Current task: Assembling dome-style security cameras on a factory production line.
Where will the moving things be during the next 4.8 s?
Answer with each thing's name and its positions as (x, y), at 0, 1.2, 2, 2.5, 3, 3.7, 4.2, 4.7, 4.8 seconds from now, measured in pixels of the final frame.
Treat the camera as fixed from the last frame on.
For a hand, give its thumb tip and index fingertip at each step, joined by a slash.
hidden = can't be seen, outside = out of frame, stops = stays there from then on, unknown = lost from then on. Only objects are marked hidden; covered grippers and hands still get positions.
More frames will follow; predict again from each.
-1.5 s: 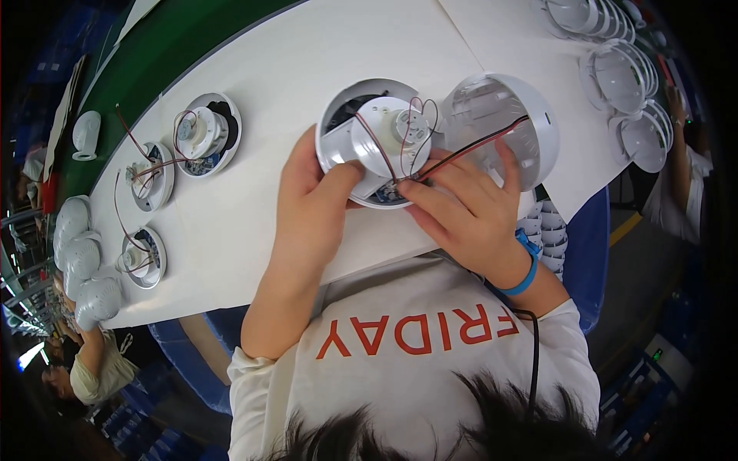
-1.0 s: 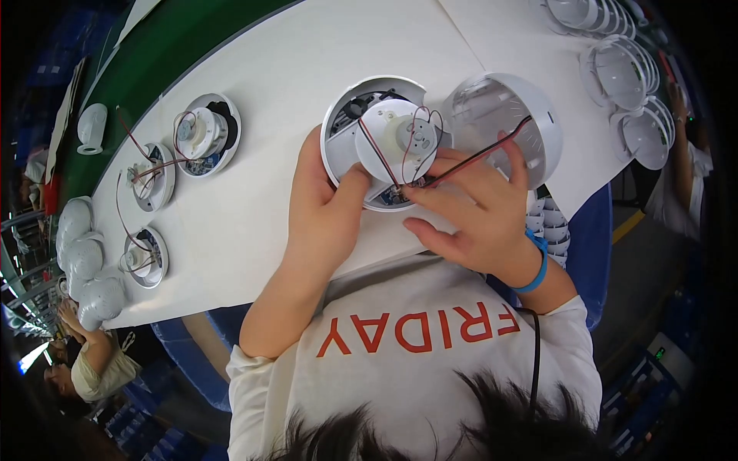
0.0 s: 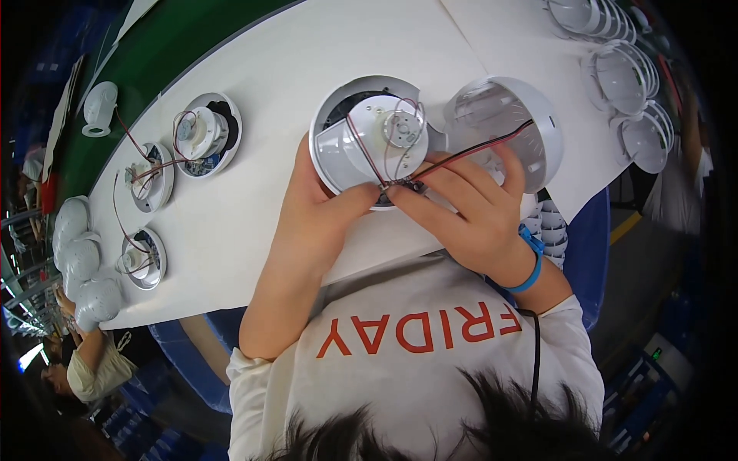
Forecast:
round white camera base with motor and wires: (371, 142) (354, 127) (348, 131) (357, 133) (366, 135) (395, 140) (370, 137) (368, 179) (368, 179)
white dome shell with ring bracket: (504, 134) (506, 172) (500, 132) (462, 154) (454, 156) (471, 160) (430, 186) (444, 183) (448, 180)
left hand: (375, 185)/(351, 123) (352, 180)/(319, 115) (338, 180)/(289, 120) unknown
right hand: (422, 202)/(405, 190) (584, 174)/(514, 127) (464, 206)/(541, 88) (419, 249)/(496, 105) (413, 257)/(496, 111) (420, 246)/(519, 125) (413, 260)/(484, 156) (418, 257)/(492, 161) (419, 261)/(497, 162)

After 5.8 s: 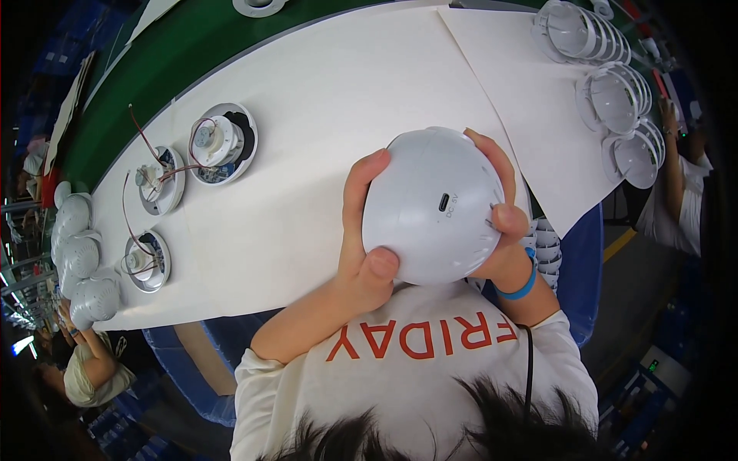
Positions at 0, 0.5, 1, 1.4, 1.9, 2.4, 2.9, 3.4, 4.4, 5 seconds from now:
round white camera base with motor and wires: (386, 173) (384, 166) (452, 104) (233, 1) outside outside outside outside hidden hidden
white dome shell with ring bracket: (436, 207) (415, 177) (460, 85) outside outside outside outside outside hidden hidden
round white camera base with motor and wires: (223, 144) (223, 144) (223, 144) (223, 144) (223, 144) (223, 144) (223, 144) (334, 177) stops
white dome shell with ring bracket: (631, 159) (631, 159) (631, 159) (637, 159) (602, 177) (541, 149) (580, 167) (491, 179) (436, 215) (437, 226)
left hand: (391, 259)/(367, 141) (422, 269)/(364, 94) (462, 106)/(392, 39) outside/(215, 3) outside/(220, 0) (125, 131)/(132, 115) (184, 174)/(150, 156) (327, 152)/(315, 123) (397, 179)/(403, 173) (398, 184)/(409, 177)
right hand: (432, 254)/(477, 177) (420, 258)/(472, 137) (448, 175)/(525, 59) (647, 167)/(673, 144) (628, 193)/(641, 165) (536, 189)/(581, 133) (607, 224)/(595, 172) (553, 230)/(504, 147) (544, 236)/(435, 153) (522, 273)/(427, 146)

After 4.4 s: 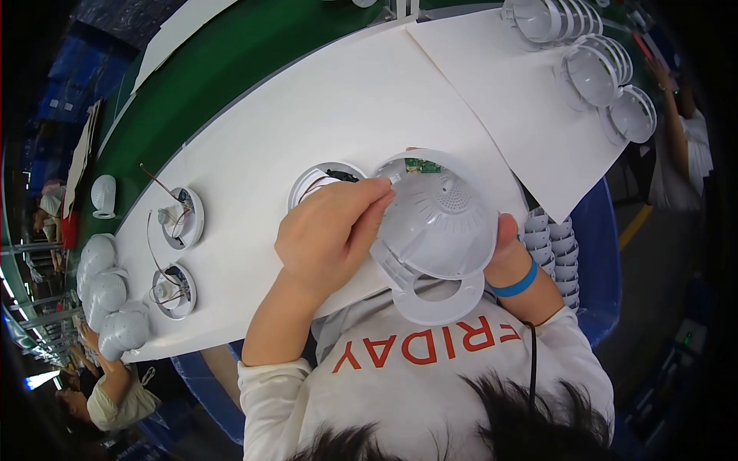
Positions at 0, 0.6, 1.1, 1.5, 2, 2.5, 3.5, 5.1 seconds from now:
round white camera base with motor and wires: (326, 190) (326, 190) (326, 190) (326, 190) (346, 214) (351, 203) (330, 188) (367, 192)
white dome shell with ring bracket: (434, 221) (431, 229) (426, 231) (421, 236) (474, 218) (505, 215) (448, 179) (421, 198)
left hand: (379, 191)/(380, 184) (382, 196)/(385, 188) (384, 210)/(382, 203) (336, 213)/(329, 192) (307, 223)/(330, 190) (337, 242)/(338, 187) (338, 231)/(271, 186) (396, 271)/(343, 198)
right hand: (519, 219)/(416, 163) (500, 256)/(407, 159) (466, 282)/(410, 161) (486, 259)/(404, 176) (544, 201)/(468, 181) (569, 204)/(504, 174) (496, 160)/(444, 152) (398, 292)/(460, 152)

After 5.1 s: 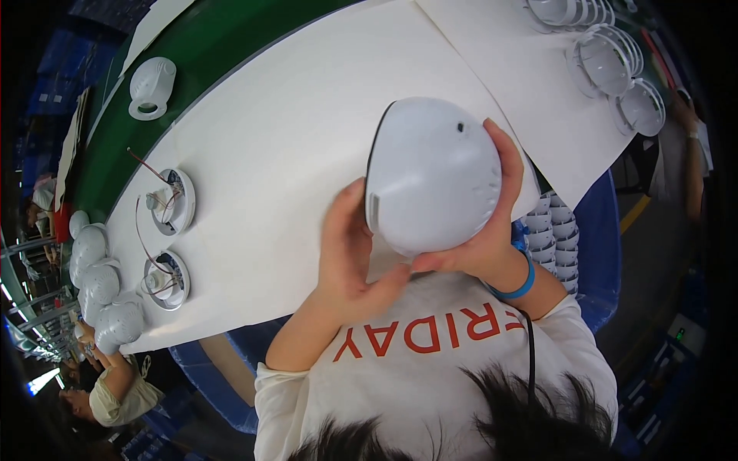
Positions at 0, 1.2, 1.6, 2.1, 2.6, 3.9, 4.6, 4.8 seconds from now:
round white camera base with motor and wires: (379, 167) outside outside outside outside hidden hidden hidden
white dome shell with ring bracket: (438, 175) outside outside outside outside hidden hidden hidden
round white camera base with motor and wires: (171, 202) (171, 202) (171, 202) (171, 202) (236, 190) (319, 197) stops
white dome shell with ring bracket: (600, 65) (600, 65) (600, 65) (552, 71) (522, 112) (459, 211) (436, 238) (434, 240)
left hand: (409, 256)/(351, 174) outside outside (115, 186)/(122, 190) (205, 145)/(218, 167) (390, 209)/(392, 195) (395, 205)/(399, 192) (392, 210)/(396, 203)
right hand: (412, 279)/(484, 128) (655, 159)/(671, 148) (624, 88)/(638, 72) (567, 98)/(585, 53) (531, 155)/(563, 77) (542, 200)/(441, 170) (512, 256)/(419, 167) (499, 267)/(422, 165)

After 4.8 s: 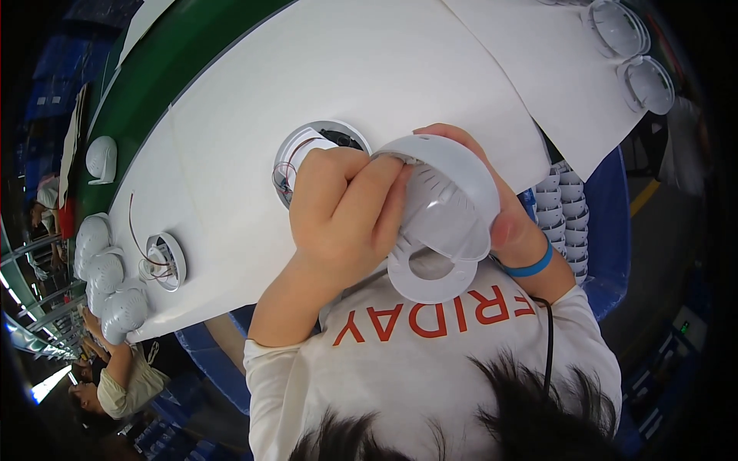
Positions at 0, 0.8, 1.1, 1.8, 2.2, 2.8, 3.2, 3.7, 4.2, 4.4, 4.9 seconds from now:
round white camera base with motor and wires: (319, 161) (319, 161) (319, 161) (340, 182) (345, 181) (338, 158) (335, 162) (334, 156) (341, 159) (340, 157) (346, 152)
white dome shell with ring bracket: (439, 204) (440, 208) (457, 190) (474, 158) (488, 149) (475, 129) (458, 142) (442, 156) (424, 162) (419, 162) (414, 156)
left hand: (393, 173)/(396, 164) (390, 186)/(385, 180) (322, 180)/(324, 162) (330, 218)/(312, 152) (335, 223)/(311, 148) (321, 181)/(293, 148) (320, 197)/(293, 149) (340, 207)/(278, 162) (342, 211)/(288, 173) (349, 210)/(292, 169) (367, 210)/(310, 166)
right hand: (513, 232)/(425, 127) (475, 260)/(420, 138) (519, 224)/(446, 146) (545, 157)/(467, 135) (563, 138)/(481, 112) (546, 119)/(470, 98) (527, 134)/(455, 118) (457, 183)/(452, 104) (398, 249)/(445, 96) (392, 253)/(444, 100) (380, 247)/(448, 118)

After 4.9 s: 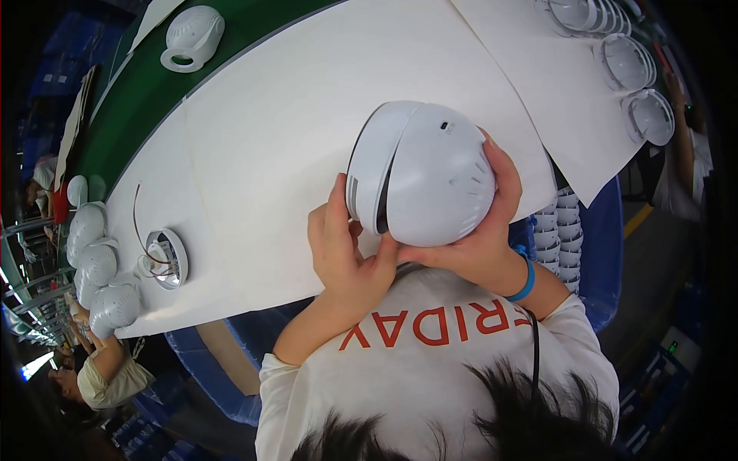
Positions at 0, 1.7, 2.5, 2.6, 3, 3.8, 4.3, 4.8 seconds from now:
round white camera base with motor and wires: (375, 165) (176, 37) (193, 17) (193, 17) (193, 17) (193, 17) (193, 17) hidden
white dome shell with ring bracket: (438, 175) (176, 32) (194, 13) (194, 13) (194, 13) (194, 13) (194, 13) hidden
round white camera base with motor and wires: (165, 258) (165, 258) (165, 258) (165, 258) (165, 258) (329, 177) (361, 167) (361, 167)
white dome shell with ring bracket: (571, 10) (571, 10) outside (568, 13) (561, 82) (540, 160) (513, 175) (485, 189)
left hand: (388, 224)/(340, 175) (138, 43)/(161, 28) (148, 40)/(147, 56) (138, 42)/(137, 49) (108, 270)/(125, 258) (300, 122)/(321, 115) (413, 269)/(429, 259) (438, 247)/(464, 237)
right hand: (403, 261)/(479, 143) (636, 165)/(648, 132) (593, 17)/outside (593, 32)/(589, 3) (568, 118)/(586, 51) (602, 166)/(558, 126) (575, 164)/(523, 136) (555, 173)/(481, 159)

